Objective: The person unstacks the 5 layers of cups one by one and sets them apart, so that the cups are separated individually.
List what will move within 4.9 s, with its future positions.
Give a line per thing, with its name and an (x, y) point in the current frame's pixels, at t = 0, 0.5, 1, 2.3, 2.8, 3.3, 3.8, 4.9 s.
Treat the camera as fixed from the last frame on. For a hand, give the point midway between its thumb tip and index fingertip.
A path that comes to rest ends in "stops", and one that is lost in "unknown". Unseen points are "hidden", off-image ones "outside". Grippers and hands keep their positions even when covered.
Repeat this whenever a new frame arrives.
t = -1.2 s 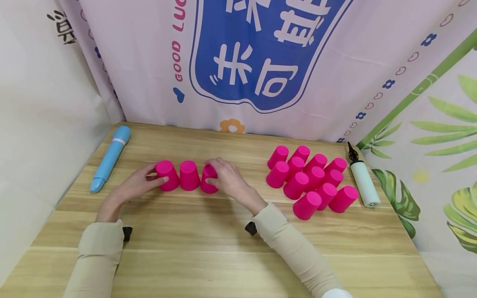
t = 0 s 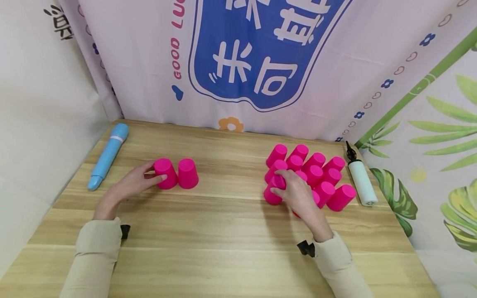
pink plastic cup: (188, 174) (188, 174) (188, 174) (187, 173) (198, 174) (241, 159) (257, 159) (259, 160)
right hand: (266, 182) (270, 183) (272, 181) (180, 167) (192, 165) (233, 153) (250, 151) (254, 154)

